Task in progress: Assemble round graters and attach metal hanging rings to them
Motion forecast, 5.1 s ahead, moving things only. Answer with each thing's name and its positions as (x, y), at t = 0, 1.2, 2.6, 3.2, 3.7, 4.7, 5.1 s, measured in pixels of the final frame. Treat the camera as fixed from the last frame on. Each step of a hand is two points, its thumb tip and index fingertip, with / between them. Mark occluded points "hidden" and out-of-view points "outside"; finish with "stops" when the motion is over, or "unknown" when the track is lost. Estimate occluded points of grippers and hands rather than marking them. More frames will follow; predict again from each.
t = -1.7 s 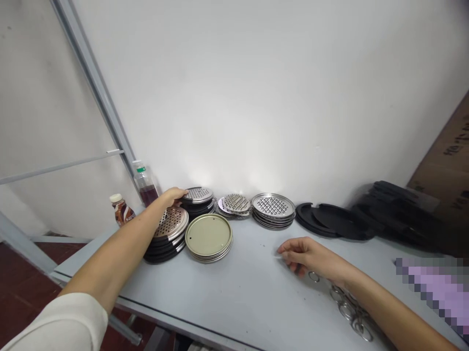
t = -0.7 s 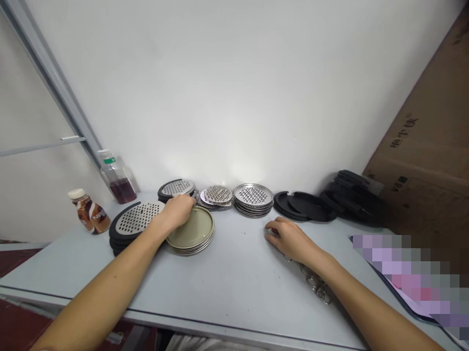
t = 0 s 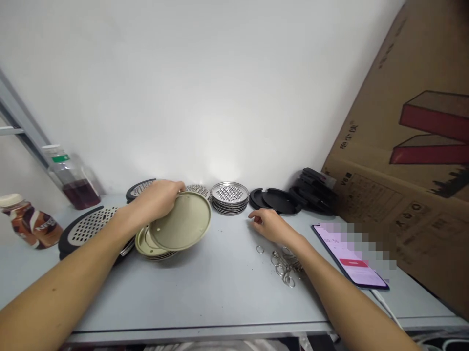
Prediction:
gold round metal tray: (180, 220) (225, 268) (224, 270) (229, 270) stops
left hand: (175, 197)/(181, 199) (225, 236)/(230, 234) (230, 238)/(233, 235) (218, 218)/(221, 217) (196, 205)/(192, 193) (195, 204)/(192, 199) (195, 204)/(192, 199)
right hand: (254, 223)/(248, 220) (247, 227)/(242, 225) (244, 234)/(239, 236) stops

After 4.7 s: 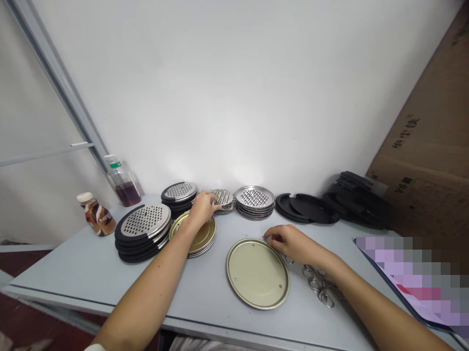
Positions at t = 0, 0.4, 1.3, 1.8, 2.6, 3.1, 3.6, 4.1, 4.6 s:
thin toothed metal grater disc: (221, 197) (221, 195) (250, 253) (251, 269) (262, 277) (258, 276) (255, 276) (253, 271) (253, 272)
left hand: (220, 206)/(218, 201) (221, 206)/(218, 201) (235, 270)/(242, 259) (235, 291)/(243, 274) (273, 300)/(277, 273) unknown

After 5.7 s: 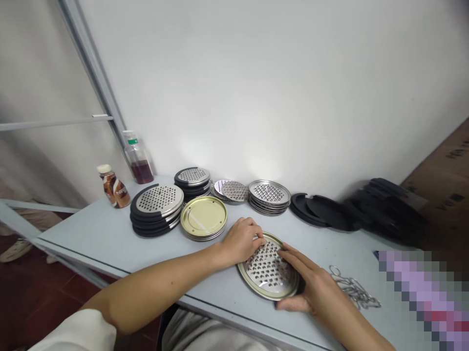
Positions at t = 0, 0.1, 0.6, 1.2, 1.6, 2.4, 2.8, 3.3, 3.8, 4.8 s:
gold round metal tray: (268, 266) (268, 267) (263, 268) (273, 267) (274, 265) (271, 265) (274, 266) (275, 266) (278, 266) (282, 273)
left hand: (267, 241)/(263, 240) (268, 242)/(263, 241) (267, 244)/(265, 228) (248, 302)/(272, 236) (254, 295)/(271, 242) (259, 284)/(271, 243) (260, 284)/(271, 243) (260, 284)/(271, 243) (262, 283)/(271, 241) (273, 242)/(277, 213)
right hand: (279, 305)/(278, 254) (280, 304)/(278, 254) (283, 296)/(277, 250) (298, 217)/(293, 219) (288, 227)/(282, 227) (289, 208)/(281, 204) (290, 205)/(283, 204) (290, 206)/(283, 205) (286, 208)/(280, 206) (294, 201)/(288, 199)

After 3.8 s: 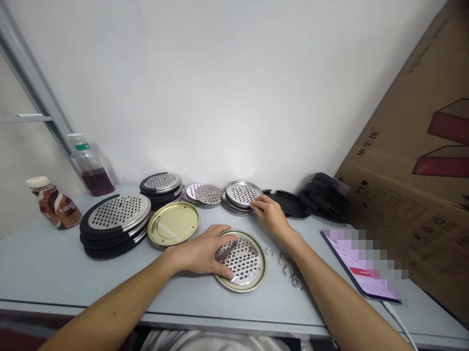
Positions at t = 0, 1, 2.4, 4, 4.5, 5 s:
perforated silver metal lid: (243, 193) (246, 194) (239, 253) (240, 259) (238, 259) (236, 259)
left hand: (233, 280)/(241, 239) (243, 239)/(245, 211) (225, 249)/(224, 232) (240, 281)/(243, 241) (240, 256)/(241, 237) (240, 255)/(241, 240)
right hand: (253, 205)/(249, 205) (258, 198)/(253, 197) (252, 247)/(249, 237) (268, 285)/(245, 231) (265, 279)/(244, 230) (301, 196)/(301, 192)

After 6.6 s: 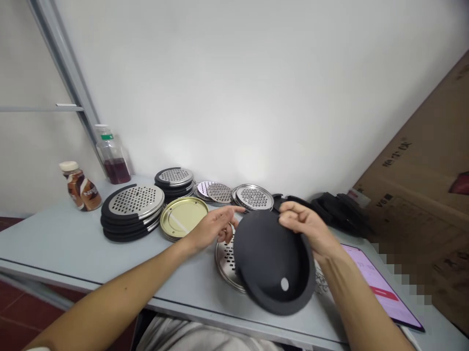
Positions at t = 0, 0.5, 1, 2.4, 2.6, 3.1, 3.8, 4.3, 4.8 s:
perforated silver metal lid: (229, 259) (229, 259) (243, 261) (245, 252) (245, 252) (251, 255) stops
black round plastic grater holder: (274, 261) (260, 228) (308, 228) (273, 262) (272, 262) (269, 260) (267, 259) (266, 259) (261, 258)
left hand: (237, 211)/(246, 212) (240, 218)/(240, 211) (233, 281)/(251, 237) (238, 288)/(250, 238) (244, 286)/(254, 241) (250, 295)/(260, 251) (239, 293)/(253, 240) (257, 301)/(260, 240) (233, 276)/(247, 227)
right hand: (281, 220)/(281, 211) (282, 219)/(271, 200) (314, 211)/(303, 197) (278, 242)/(275, 229) (276, 240)/(269, 234) (271, 238)/(264, 229) (286, 283)/(263, 232) (286, 282)/(262, 233) (288, 279)/(264, 231)

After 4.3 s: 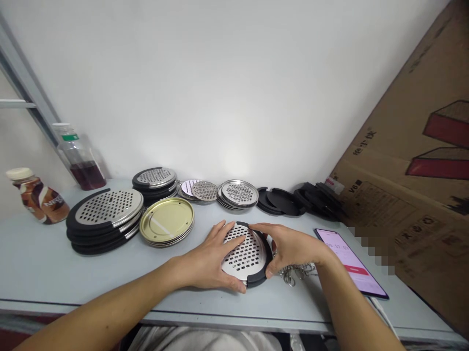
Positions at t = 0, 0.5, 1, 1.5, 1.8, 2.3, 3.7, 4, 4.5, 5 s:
perforated silver metal lid: (240, 253) (237, 253) (238, 253) (237, 248) (235, 239) (231, 230) hidden hidden hidden hidden
black round plastic grater holder: (247, 255) (243, 255) (243, 255) (240, 252) (233, 245) (231, 236) (228, 258) (228, 257) (228, 261) (229, 264)
left hand: (242, 297)/(244, 235) (217, 276)/(231, 224) (224, 280)/(235, 225) (219, 278)/(232, 227) (228, 250)/(227, 203) (226, 229)/(217, 196) (224, 243)/(224, 222) (226, 240)/(227, 222) (243, 238)/(247, 235) (270, 259)/(273, 252)
right hand: (270, 274)/(247, 228) (272, 271)/(248, 227) (271, 272)/(245, 227) (265, 281)/(242, 225) (258, 282)/(234, 227) (250, 277)/(228, 223) (263, 230)/(260, 225) (289, 238)/(280, 229) (301, 257)/(292, 253) (306, 262)/(294, 257)

